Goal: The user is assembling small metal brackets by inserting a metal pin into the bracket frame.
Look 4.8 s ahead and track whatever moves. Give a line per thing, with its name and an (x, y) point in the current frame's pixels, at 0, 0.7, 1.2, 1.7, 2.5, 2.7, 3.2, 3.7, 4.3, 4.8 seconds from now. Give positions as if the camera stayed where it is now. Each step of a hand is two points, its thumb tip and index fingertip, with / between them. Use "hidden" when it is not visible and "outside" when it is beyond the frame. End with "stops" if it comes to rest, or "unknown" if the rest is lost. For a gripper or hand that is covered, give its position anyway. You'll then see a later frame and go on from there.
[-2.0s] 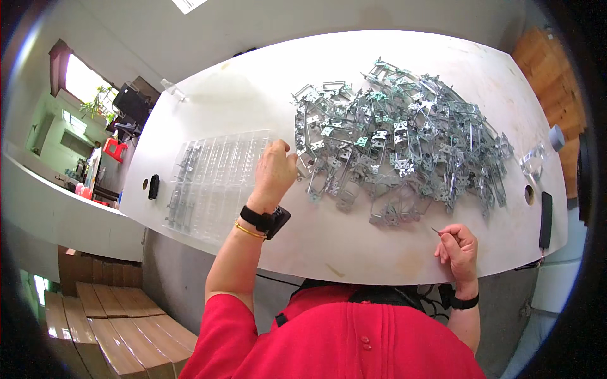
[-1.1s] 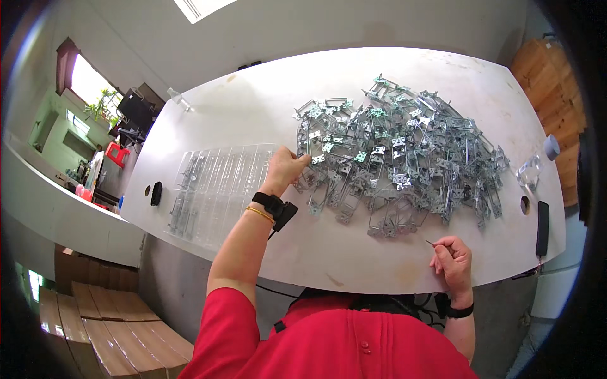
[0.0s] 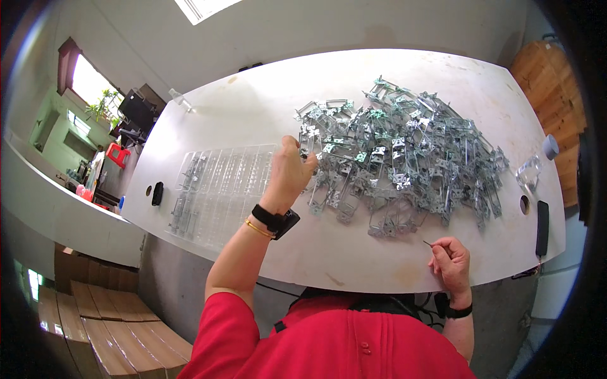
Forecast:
metal bracket frame: (309, 144) (334, 253) (335, 252) (337, 256) (339, 261) (343, 259) stops
thin metal pin: (429, 244) (431, 244) (432, 238) (434, 238) (433, 239) (417, 250) (395, 261) (365, 254) stops
left hand: (311, 155)/(295, 147) (318, 268)/(317, 246) (315, 266)/(312, 247) (326, 287)/(329, 263) (322, 265)/(323, 259) (327, 262)/(327, 254) stops
right hand: (435, 247)/(433, 247) (437, 247)/(434, 245) (439, 242)/(436, 241) (440, 242)/(438, 241) (438, 242)/(436, 242) (423, 254)/(423, 254) (401, 267)/(403, 262) (369, 260)/(369, 257) stops

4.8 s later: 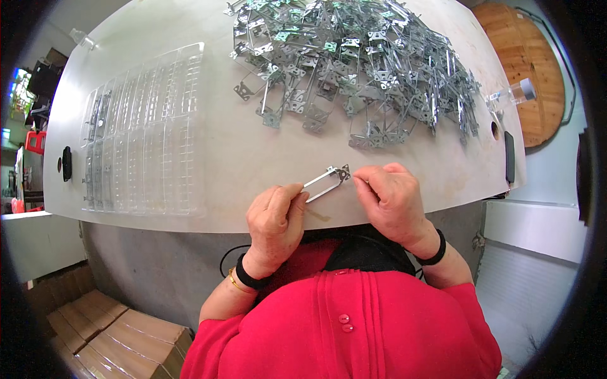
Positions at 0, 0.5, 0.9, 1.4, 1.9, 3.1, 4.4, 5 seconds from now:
metal bracket frame: (321, 185) (321, 185) (321, 185) (320, 184) (323, 184) (327, 180) (335, 168) (330, 176)
left hand: (302, 194)/(298, 188) (302, 194)/(299, 188) (302, 194)/(298, 188) (301, 195)/(298, 189) (304, 193)/(300, 188) (318, 185)/(310, 185) (322, 175)/(313, 175) (320, 184)/(311, 183)
right hand: (359, 181)/(360, 180) (356, 180)/(359, 180) (356, 179)/(359, 179) (360, 179)/(363, 179) (362, 173)/(364, 175) (368, 156)/(368, 157) (361, 155)/(362, 146) (365, 160)/(364, 151)

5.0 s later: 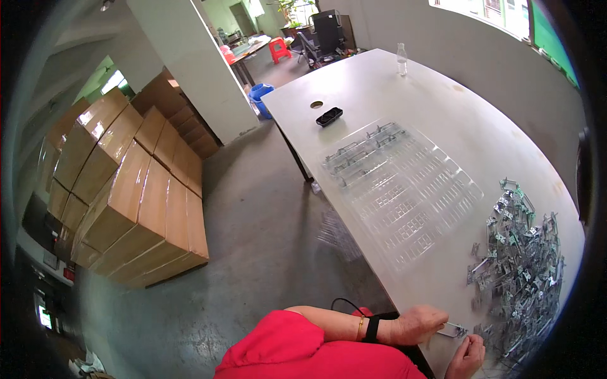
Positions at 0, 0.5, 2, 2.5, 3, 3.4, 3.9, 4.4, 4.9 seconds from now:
right hand: (466, 340)/(470, 336) (464, 338)/(465, 338) (457, 343)/(460, 343) stops

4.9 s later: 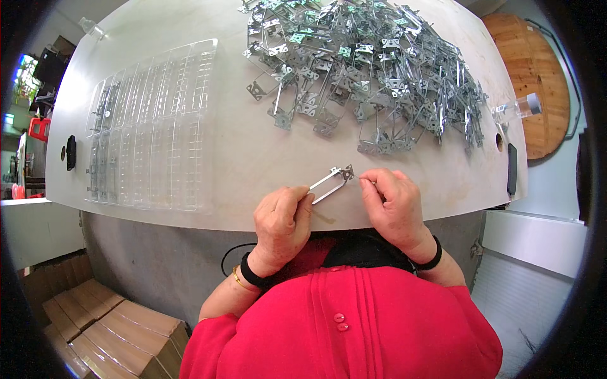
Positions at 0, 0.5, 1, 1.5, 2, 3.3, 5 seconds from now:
metal bracket frame: (326, 187) (326, 186) (326, 187) (325, 187) (326, 186) (326, 187) (302, 181)
left hand: (308, 196)/(304, 192) (309, 196)/(305, 192) (309, 196)/(305, 192) (309, 196)/(305, 192) (309, 197)/(305, 193) (309, 196)/(304, 193) (283, 190)/(280, 187)
right hand: (365, 182)/(366, 182) (364, 182)/(366, 182) (364, 183)/(366, 180) (367, 186)/(368, 185) (364, 184)/(365, 185) (368, 186)/(369, 186) (340, 182)/(347, 184)

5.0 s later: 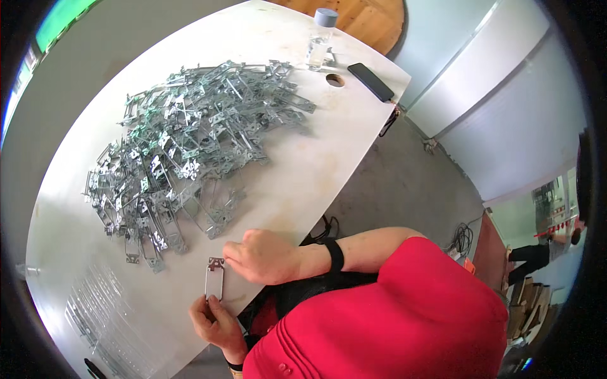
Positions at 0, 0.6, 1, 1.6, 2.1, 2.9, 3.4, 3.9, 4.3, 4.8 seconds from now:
metal bracket frame: (214, 281) (212, 283) (214, 279) (213, 276) (218, 262) (229, 264) (218, 261) (196, 240) hidden hidden
left hand: (209, 298)/(205, 298) (205, 300)/(201, 298) (215, 292)/(208, 292) (209, 282)/(195, 273) (219, 259)/(211, 251) (217, 287)/(212, 294) (212, 280)/(208, 285) (191, 270)/(188, 277) (189, 272)/(186, 280) (194, 270)/(190, 274)
right hand: (230, 263)/(236, 259) (230, 262)/(236, 259) (242, 251)/(243, 248) (278, 199)/(278, 202) (281, 204)/(280, 205) (277, 207)/(274, 204) (254, 223)/(259, 219) (236, 226)/(242, 220) (225, 222)/(228, 214) (205, 220)/(206, 211)

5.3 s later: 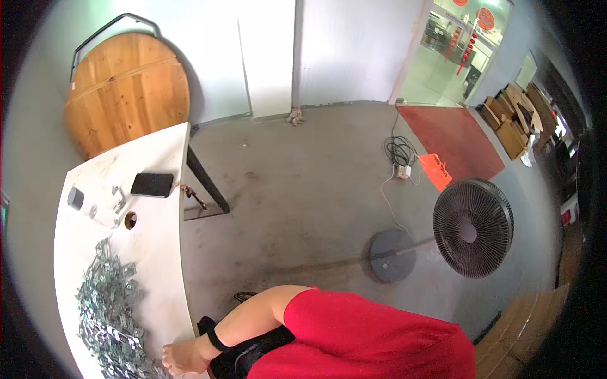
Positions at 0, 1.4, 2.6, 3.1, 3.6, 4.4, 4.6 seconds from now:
right hand: outside/(180, 370) outside outside outside (186, 375)/(180, 376) outside (194, 378)/outside

